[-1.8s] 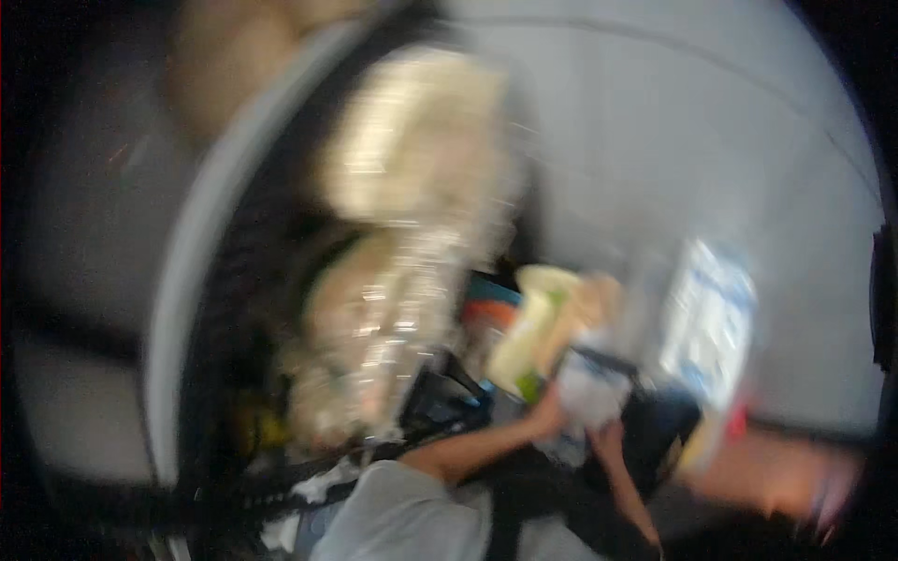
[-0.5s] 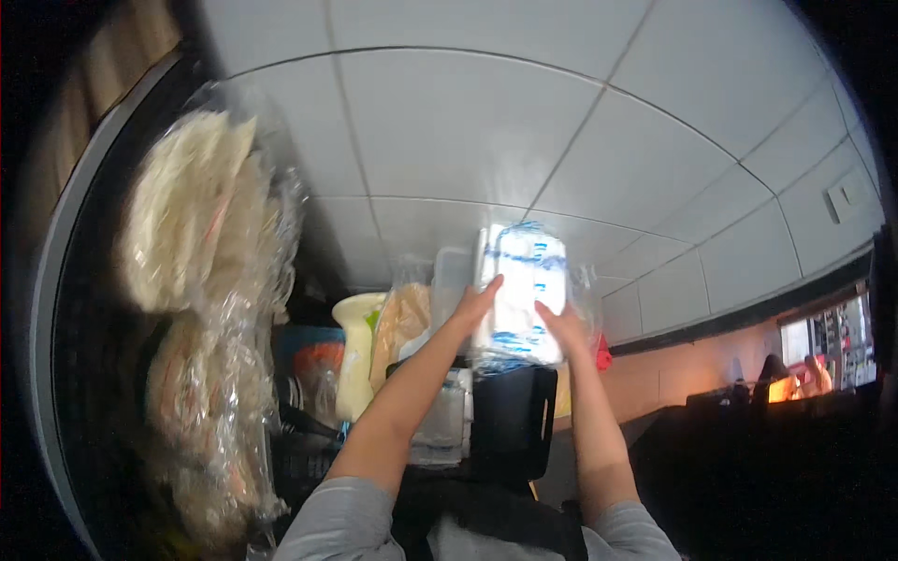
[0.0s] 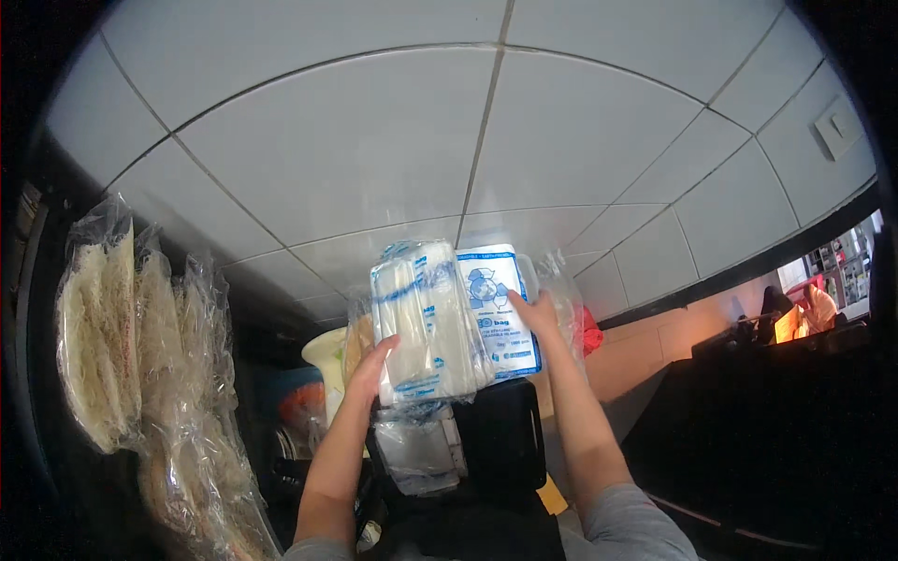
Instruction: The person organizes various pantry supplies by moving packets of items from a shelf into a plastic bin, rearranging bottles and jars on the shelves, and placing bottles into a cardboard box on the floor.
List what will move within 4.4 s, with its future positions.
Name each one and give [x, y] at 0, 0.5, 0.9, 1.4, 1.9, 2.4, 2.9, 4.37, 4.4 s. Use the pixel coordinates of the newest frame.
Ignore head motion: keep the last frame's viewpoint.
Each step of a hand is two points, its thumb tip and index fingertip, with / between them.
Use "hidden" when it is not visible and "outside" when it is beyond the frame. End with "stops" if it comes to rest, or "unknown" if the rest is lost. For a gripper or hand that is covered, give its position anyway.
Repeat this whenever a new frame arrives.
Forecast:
thick clear packet bundle with blue print: [424, 323] [420, 323] [423, 324] [419, 328] [417, 332] [421, 329] [421, 328] [475, 434] [473, 433]
white bag packet with blue border: [497, 311] [490, 313] [493, 312] [556, 388] [479, 454] [471, 452] [512, 437] stops
left hand: [393, 336]/[397, 332] [393, 333]/[399, 332] [391, 332]/[396, 332] [399, 330]/[394, 323] [404, 332]/[400, 323] [406, 331]/[401, 325] [400, 335]/[400, 328] [475, 433]/[466, 412] [477, 434]/[465, 409]
right hand: [507, 295]/[520, 298] [499, 310]/[492, 310] [494, 323]/[489, 314] [561, 445]/[586, 404] [512, 497]/[537, 454] [434, 473]/[416, 454] [513, 393]/[526, 373] [493, 479]/[511, 447] [491, 479]/[509, 446]

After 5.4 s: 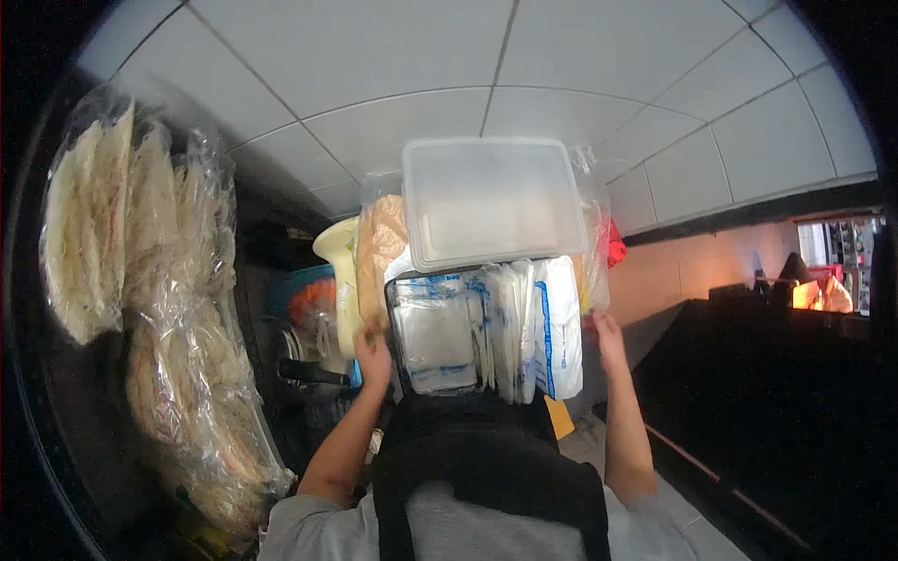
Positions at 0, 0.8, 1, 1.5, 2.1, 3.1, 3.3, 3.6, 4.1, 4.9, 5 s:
black perforated plastic basket: [474, 334] [479, 331] [469, 336] [478, 408] hidden hidden hidden hidden hidden hidden hidden
small clear packet of plastic bags: [435, 334] [435, 334] [435, 334] [433, 426] outside hidden hidden hidden hidden hidden hidden
thick clear packet bundle with blue print: [505, 331] [505, 331] [505, 331] [522, 316] hidden hidden hidden hidden hidden hidden hidden
white bag packet with blue border: [558, 328] [558, 328] [558, 328] [615, 218] hidden hidden hidden hidden hidden hidden hidden
left hand: [379, 326]/[372, 319] [414, 301]/[436, 297] [407, 337]/[429, 325] [385, 462]/[396, 406] outside [83, 472]/[84, 445] [197, 480]/[141, 463] [262, 423]/[218, 397] [405, 415]/[384, 411] [490, 484]/[478, 487] [468, 487]/[459, 488]
right hand: [588, 315]/[587, 306] [517, 303]/[506, 302] [519, 292]/[506, 289] [655, 208]/[599, 183] unknown

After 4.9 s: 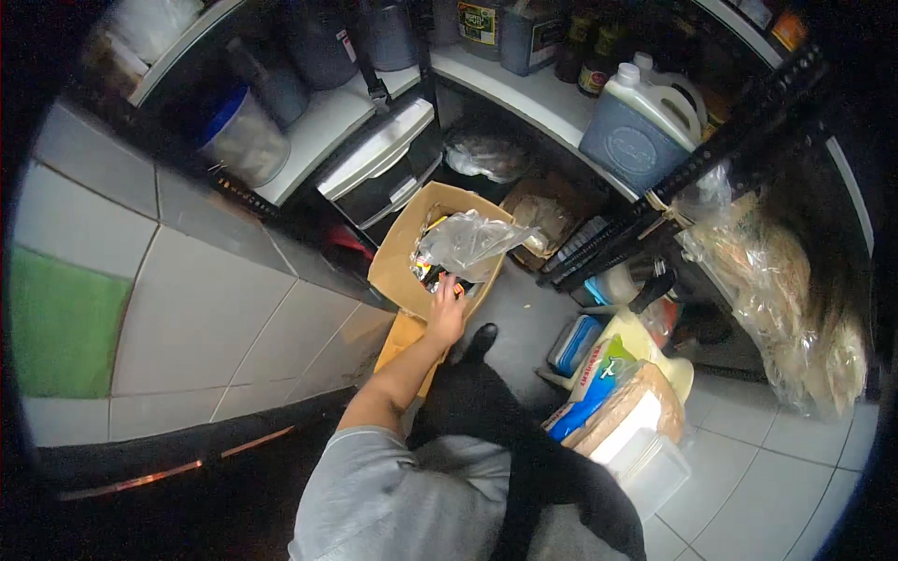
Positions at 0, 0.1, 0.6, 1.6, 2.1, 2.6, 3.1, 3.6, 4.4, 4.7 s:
crumpled clear plastic bag: [470, 243] [470, 243] [409, 250] [394, 266] [404, 271] [427, 265] hidden hidden hidden hidden
left hand: [461, 306]/[468, 295] [471, 284]/[475, 276] [391, 251]/[397, 250] [395, 302]/[400, 283] [405, 315]/[407, 295] [430, 314]/[427, 288] unknown
right hand: [585, 475]/[593, 464] [571, 489]/[579, 479] [561, 408]/[574, 388] [460, 308]/[451, 298] [457, 312]/[453, 308] [437, 318]/[438, 316] [448, 278]/[449, 276] [450, 273]/[452, 270] [457, 298]/[458, 290] [489, 344]/[489, 333]

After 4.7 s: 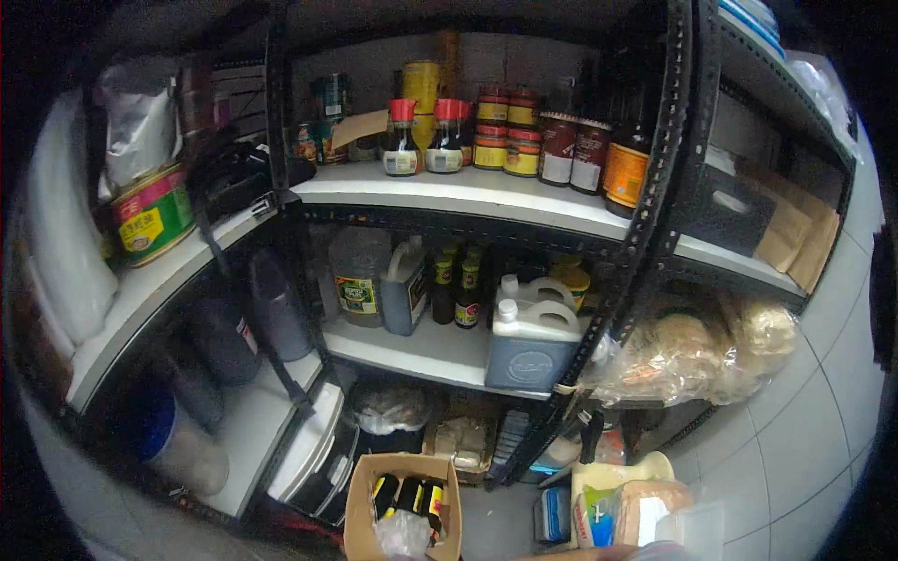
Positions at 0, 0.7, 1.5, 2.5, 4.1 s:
right hand: outside/[478, 553] [603, 552]/[595, 541] [547, 236]/[548, 200] [549, 228]/[544, 199] [288, 178]/[280, 156]

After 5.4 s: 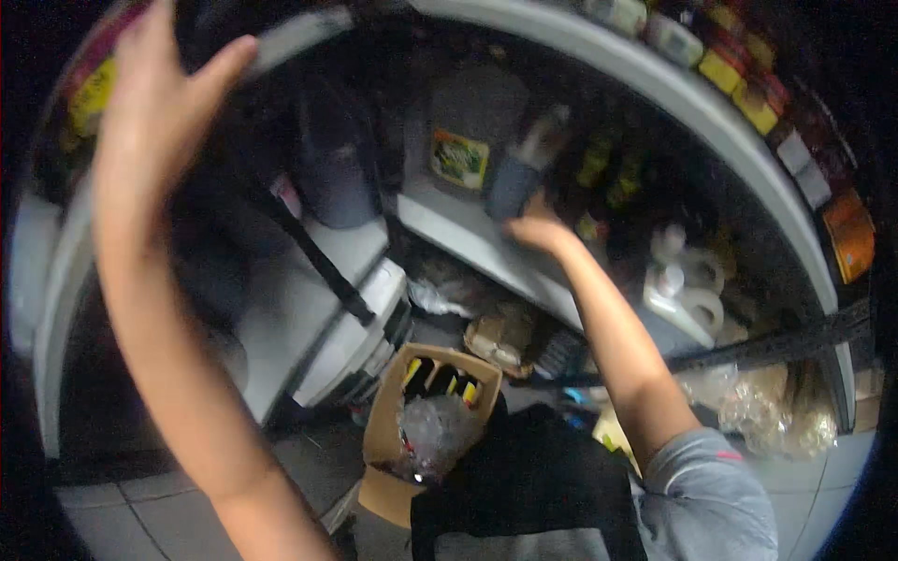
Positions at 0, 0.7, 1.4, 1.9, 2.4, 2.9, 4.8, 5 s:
right hand: [518, 227]/[543, 200] outside outside outside/[370, 13] outside outside outside/[684, 543] outside

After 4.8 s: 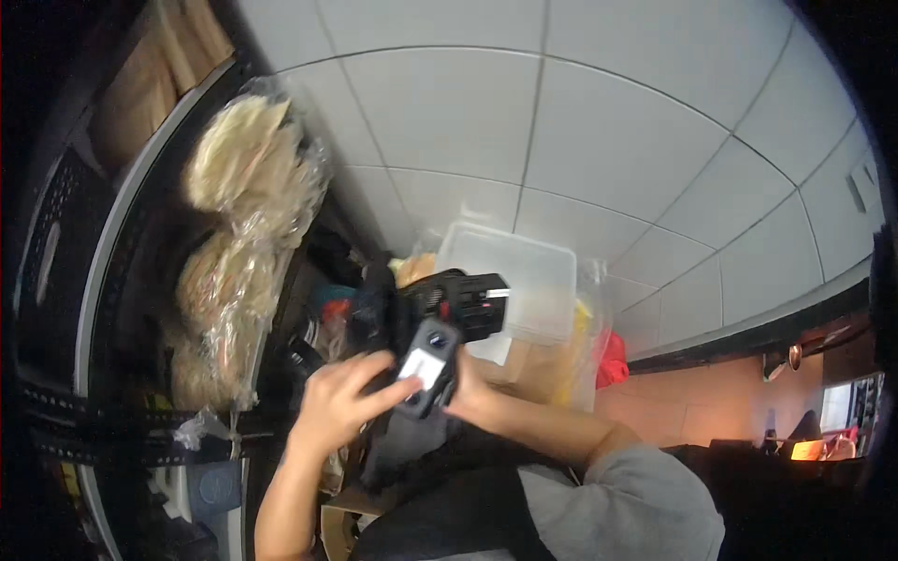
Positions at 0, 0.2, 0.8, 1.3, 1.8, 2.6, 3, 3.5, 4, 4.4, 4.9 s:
black camera headset with straps: [428, 330] [504, 283] [504, 258] [493, 253] hidden hidden hidden hidden hidden hidden hidden
left hand: [367, 407]/[399, 393] [469, 299]/[503, 292] [490, 290]/[514, 285] [415, 399]/[422, 376] [295, 517]/[279, 503] unknown
right hand: [436, 329]/[398, 341] [519, 281]/[496, 277] [537, 303]/[528, 306] [520, 294]/[521, 279] [244, 419]/[213, 408] [103, 502]/[84, 496] unknown

